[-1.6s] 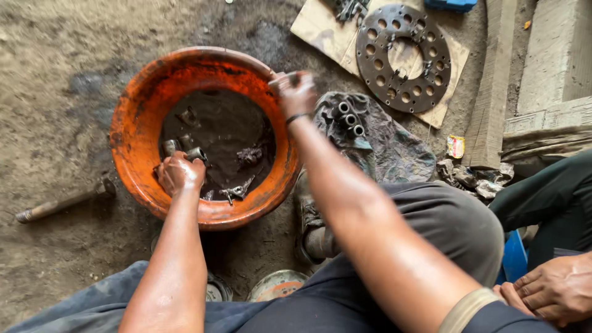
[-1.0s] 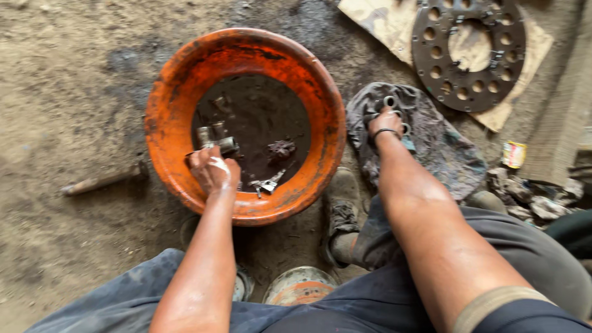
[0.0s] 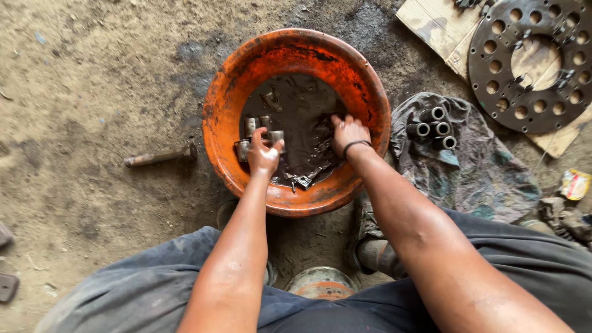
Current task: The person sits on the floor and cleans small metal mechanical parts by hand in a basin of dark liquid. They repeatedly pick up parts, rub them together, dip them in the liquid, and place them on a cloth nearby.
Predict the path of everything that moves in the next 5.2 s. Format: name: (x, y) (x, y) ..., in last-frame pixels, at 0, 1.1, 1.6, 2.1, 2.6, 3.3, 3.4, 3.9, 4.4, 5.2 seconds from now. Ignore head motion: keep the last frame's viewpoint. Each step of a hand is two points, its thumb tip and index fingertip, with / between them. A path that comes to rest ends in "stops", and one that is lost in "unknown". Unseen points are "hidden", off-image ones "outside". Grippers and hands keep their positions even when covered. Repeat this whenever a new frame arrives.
short steel sleeve: (276, 140) (270, 131) (284, 135) (300, 139) (295, 141) (289, 144) (290, 136) (292, 142) (292, 145) (292, 148)
small dark oily rag: (327, 125) hidden (310, 134) hidden hidden (299, 139) (297, 123) (296, 143) (297, 139) (297, 130)
left hand: (279, 142)/(268, 131) (273, 134)/(287, 132) (296, 131)/(300, 129) (293, 127)/(305, 128) (272, 118)/(278, 120) (266, 126)/(290, 133) (271, 122)/(292, 134) (287, 131)/(299, 132) (282, 132)/(292, 133) (284, 129)/(294, 134)
right hand: (339, 135)/(333, 123) (276, 145)/(284, 138) (309, 118)/(305, 114) (308, 115)/(308, 118) (286, 137)/(295, 133) (304, 120)/(304, 120) (290, 130)/(295, 125) (300, 119)/(299, 118) (300, 121)/(301, 133) (305, 113)/(311, 124)

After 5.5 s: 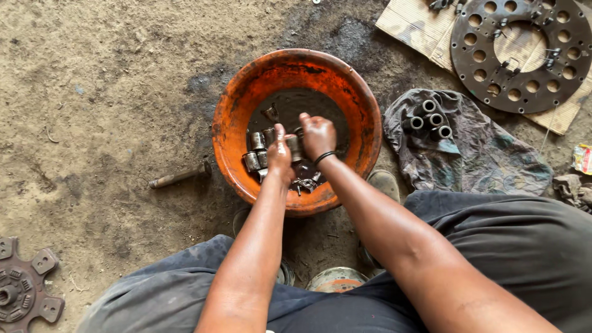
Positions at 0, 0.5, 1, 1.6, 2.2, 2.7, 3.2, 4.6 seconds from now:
short steel sleeve: (293, 148) (301, 159) (306, 151) (290, 148) (282, 141) (292, 146) (281, 128) hidden
small dark oily rag: (300, 134) (303, 144) (319, 143) (323, 158) (292, 136) (297, 158) (286, 144) (307, 162)
left hand: (278, 124)/(296, 136) (289, 127)/(298, 142) (288, 118)/(308, 138) (280, 134)/(289, 139) (269, 135)/(279, 140) (292, 130)/(286, 133) (278, 114)/(284, 100) (293, 151)/(291, 147)
right hand: (302, 115)/(307, 124) (307, 114)/(309, 130) (319, 118)/(327, 129) (328, 156)/(332, 149) (297, 133)/(298, 129) (297, 171)/(299, 154) (288, 148)/(282, 137) (307, 153)/(312, 155)

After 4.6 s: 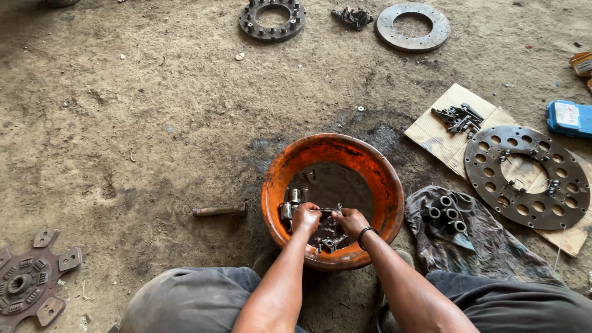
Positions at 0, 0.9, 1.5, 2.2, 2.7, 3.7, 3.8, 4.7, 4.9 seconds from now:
short steel sleeve: hidden (308, 217) (330, 209) (331, 196) (326, 204) (324, 199) (324, 200) (342, 206) (346, 202)
left hand: (320, 213)/(319, 210) (309, 207)/(308, 207) (332, 196)/(327, 201) (327, 185)/(328, 185) (330, 191)/(325, 198) (327, 190)/(325, 186) (325, 189)/(324, 188) (343, 197)/(343, 198) (347, 195)/(347, 193)
right hand: (333, 214)/(336, 219) (346, 194)/(345, 194) (332, 232)/(331, 215) (328, 206)/(324, 207) (321, 220)/(319, 212) (331, 209)/(321, 202) (328, 211)/(320, 202) (342, 201)/(345, 194) (343, 201)/(344, 209)

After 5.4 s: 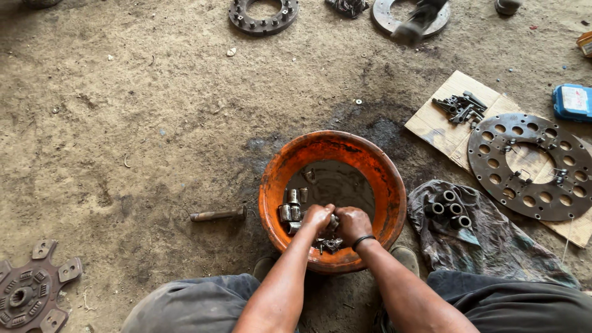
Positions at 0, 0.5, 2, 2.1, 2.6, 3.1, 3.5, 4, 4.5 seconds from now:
short steel sleeve: (332, 220) (334, 207) (334, 201) (336, 202) (336, 203) (342, 197) (310, 206) (301, 209) (304, 213)
small dark oily rag: (332, 230) (333, 228) (333, 222) (333, 221) (331, 222) (338, 228) (329, 213) (345, 212) (350, 213)
left hand: (332, 204)/(327, 221) (331, 190)/(327, 200) (331, 188)/(327, 191) (329, 188)/(329, 190) (335, 187)/(329, 198) (340, 181)/(333, 193) (301, 190)/(304, 206) (295, 194)/(300, 206) (301, 195)/(302, 209)
right hand: (334, 221)/(338, 218) (330, 209)/(329, 214) (330, 205)/(327, 203) (331, 202)/(327, 204) (334, 206)/(336, 201) (333, 192)/(329, 202) (330, 211)/(329, 213) (352, 225)/(348, 202) (347, 227)/(345, 224)

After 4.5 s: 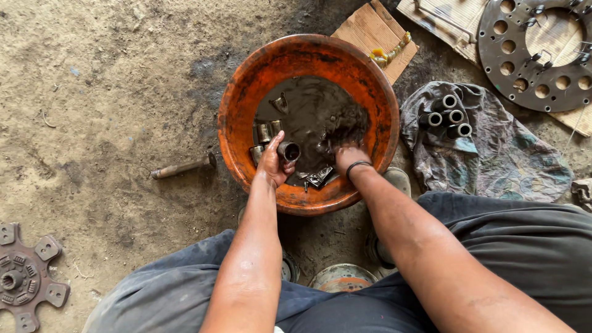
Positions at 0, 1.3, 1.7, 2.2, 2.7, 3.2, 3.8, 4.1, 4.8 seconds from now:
short steel sleeve: (289, 152) (308, 139) (316, 138) (295, 146) (294, 126) (291, 128) (313, 138) (324, 143) (323, 147)
small dark oily rag: (344, 136) (316, 158) (326, 165) (316, 163) (307, 148) (319, 130) (310, 170) (322, 167) (316, 175)
left hand: (281, 130)/(285, 147) (300, 126)/(308, 127) (307, 132)/(313, 122) (283, 135)/(293, 141) (277, 119)/(286, 117) (281, 117)/(289, 122) (309, 131)/(311, 136) (324, 132)/(318, 126) (317, 137)/(313, 140)
right hand: (342, 154)/(339, 149) (313, 167)/(313, 148) (319, 154)/(318, 150) (307, 141)/(311, 139) (300, 144)/(313, 139) (314, 134)/(317, 128) (313, 156)/(317, 138) (326, 142)/(329, 141) (321, 158)/(323, 148)

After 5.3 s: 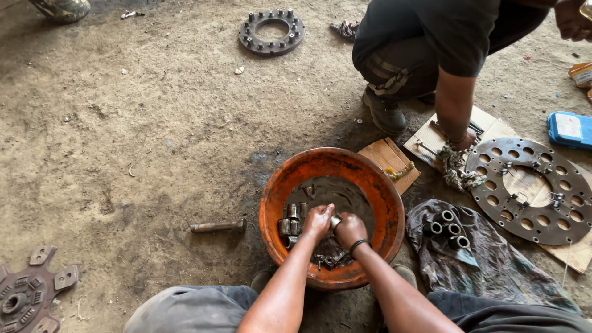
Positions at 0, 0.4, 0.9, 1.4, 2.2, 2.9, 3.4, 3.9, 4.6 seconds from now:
short steel sleeve: (335, 222) (326, 228) (335, 223) (329, 220) (335, 221) (337, 231) (335, 233) (337, 234) (335, 214)
small dark oily rag: (331, 241) (324, 243) (330, 238) (325, 237) (331, 240) hidden hidden (331, 244) (346, 212)
left hand: (332, 205)/(331, 214) (326, 216)/(326, 230) (332, 210)/(329, 219) (327, 206)/(326, 217) (333, 203)/(331, 209) (337, 217)/(331, 228) (335, 222)/(331, 230) (336, 223)/(335, 229) (334, 204)/(330, 208)
right hand: (335, 223)/(337, 223) (331, 236)/(334, 229) (333, 224)/(333, 227) (330, 221)/(331, 223) (333, 219)/(335, 223) (338, 234)/(341, 229) (340, 234)/(341, 226) (343, 235)/(344, 228) (340, 216)/(341, 216)

